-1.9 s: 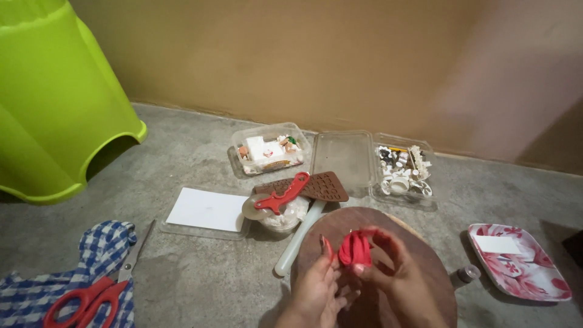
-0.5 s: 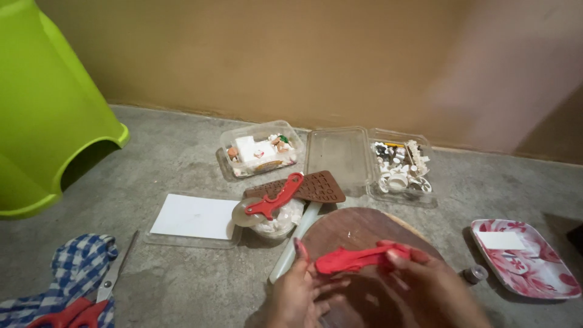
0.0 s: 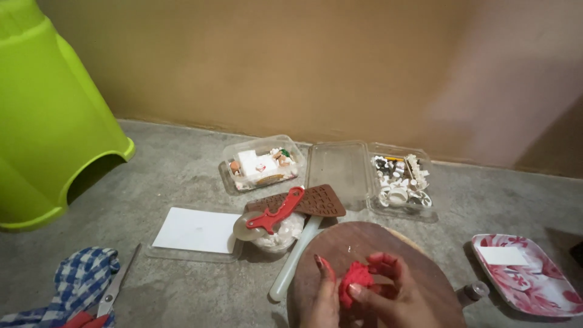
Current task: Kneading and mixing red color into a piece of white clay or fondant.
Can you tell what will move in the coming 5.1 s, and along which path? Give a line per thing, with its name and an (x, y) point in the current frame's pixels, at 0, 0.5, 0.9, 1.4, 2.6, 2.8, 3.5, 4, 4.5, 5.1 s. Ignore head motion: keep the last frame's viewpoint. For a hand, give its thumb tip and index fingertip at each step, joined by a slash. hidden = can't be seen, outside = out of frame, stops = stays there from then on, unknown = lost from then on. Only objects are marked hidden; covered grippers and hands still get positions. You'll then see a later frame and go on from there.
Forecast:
red fondant lump: (355, 282) (361, 277) (354, 282) (355, 267) (386, 282) (357, 284) (376, 293) (368, 278) (356, 288) (373, 259)
right hand: (359, 289)/(369, 261) (365, 284)/(367, 269) (379, 281)/(374, 272) (392, 276)/(382, 262) (411, 261)/(402, 249) (379, 279)/(376, 248) (387, 275)/(381, 262) (369, 297)/(360, 260) (347, 305)/(358, 280) (415, 253)/(384, 258)

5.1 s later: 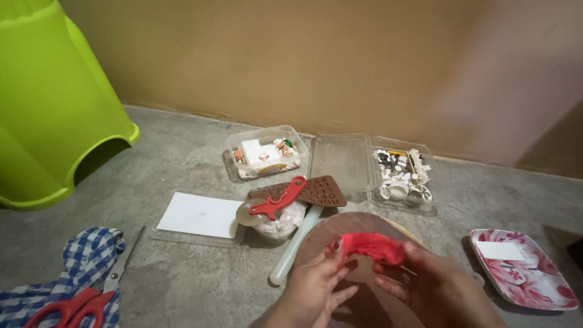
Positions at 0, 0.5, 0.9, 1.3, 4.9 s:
red fondant lump: (372, 247) (359, 275) (380, 276) (345, 261) (349, 270)
left hand: (334, 250)/(346, 242) (355, 272)/(365, 269) (374, 296)/(386, 282) (311, 248)/(358, 254) (320, 279)/(351, 282)
right hand: (413, 241)/(383, 246) (356, 300)/(360, 259) (398, 255)/(373, 261) (364, 272)/(362, 260) (381, 264)/(382, 244)

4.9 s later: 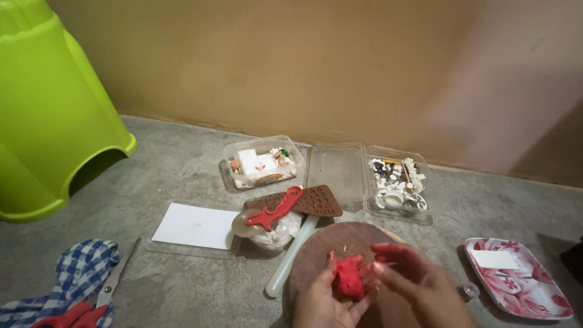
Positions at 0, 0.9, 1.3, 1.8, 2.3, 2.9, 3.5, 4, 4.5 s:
red fondant lump: (349, 277) (351, 278) (356, 266) (362, 262) (352, 274) (351, 281) (345, 272) (346, 284) (389, 286)
left hand: (321, 287)/(352, 290) (352, 273)/(350, 274) (329, 262)/(333, 262) (299, 260)/(318, 263) (339, 278)/(344, 274) (329, 276)/(335, 278) (323, 264)/(337, 271) (337, 268)/(339, 279) (372, 287)/(378, 297)
right hand: (381, 271)/(381, 251) (351, 300)/(351, 254) (380, 270)/(377, 258) (437, 252)/(413, 252) (349, 279)/(362, 254) (374, 276)/(372, 274) (364, 276)/(366, 264) (346, 283)/(349, 276) (408, 254)/(399, 249)

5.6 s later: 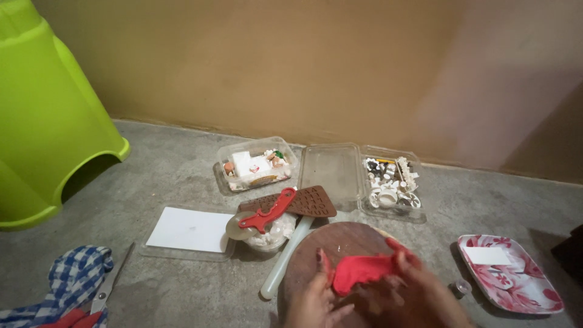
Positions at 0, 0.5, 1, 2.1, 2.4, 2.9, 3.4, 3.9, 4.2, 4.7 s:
red fondant lump: (363, 272) (344, 285) (338, 276) (358, 276) (349, 280) (352, 303) (362, 307) (363, 308) (366, 315) (357, 297)
left hand: (316, 257)/(340, 263) (355, 288)/(350, 284) (301, 266)/(321, 266) (307, 266)/(358, 266) (310, 272)/(333, 277) (352, 308)/(351, 298) (358, 320)/(350, 297) (360, 311)/(356, 302) outside/(360, 307) (352, 307)/(328, 262)
right hand: (390, 261)/(385, 247) (338, 311)/(340, 278) (398, 260)/(351, 272) (370, 280)/(360, 275) (372, 284)/(353, 280) (370, 302)/(359, 298) (381, 302)/(360, 296) (378, 299)/(361, 294) (381, 294)/(357, 303) (378, 301)/(367, 296)

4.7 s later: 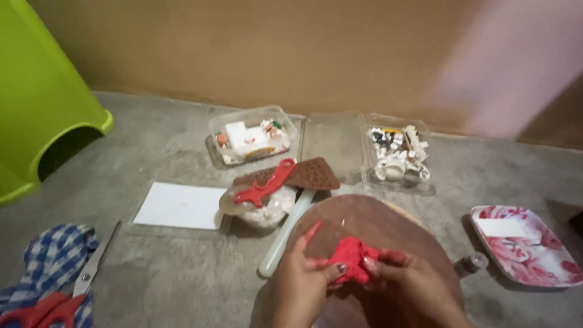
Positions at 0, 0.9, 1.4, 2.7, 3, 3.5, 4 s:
red fondant lump: (351, 260) (354, 258) (340, 251) (354, 246) (347, 250) (349, 251) (377, 259)
left hand: (344, 268)/(319, 225) (302, 231)/(322, 229) (339, 261)/(318, 227) (331, 242)/(327, 233) (340, 242)/(347, 240) (340, 228)/(352, 244) (378, 274)/(383, 269)
right hand: (373, 262)/(362, 259) (343, 274)/(352, 228) (352, 280)/(347, 222) (379, 247)/(373, 227) (375, 241)/(377, 223) (354, 256)/(346, 232) (399, 233)/(381, 241)

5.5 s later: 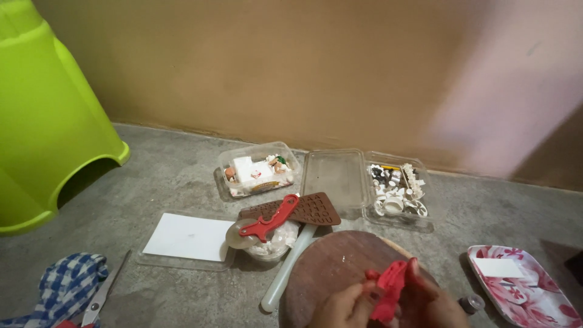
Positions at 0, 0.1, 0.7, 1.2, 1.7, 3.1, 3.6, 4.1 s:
red fondant lump: (390, 291) (379, 281) (359, 278) (360, 283) (366, 280) (383, 277) stops
small food color bottle: (471, 304) (471, 304) (471, 304) (471, 304) (471, 304) hidden (476, 292) hidden
left hand: (371, 295)/(374, 284) (359, 279)/(364, 284) (351, 279)/(353, 258) (342, 278)/(342, 273) (344, 284)/(334, 262) (320, 259)/(335, 252) (319, 251)/(341, 251) (321, 268)/(342, 272)
right hand: (417, 262)/(388, 265) (420, 256)/(378, 268) (360, 291)/(365, 270) (385, 282)/(380, 277) (396, 277)/(391, 272) (465, 295)/(489, 271) (461, 292)/(471, 281) (410, 280)/(427, 252)

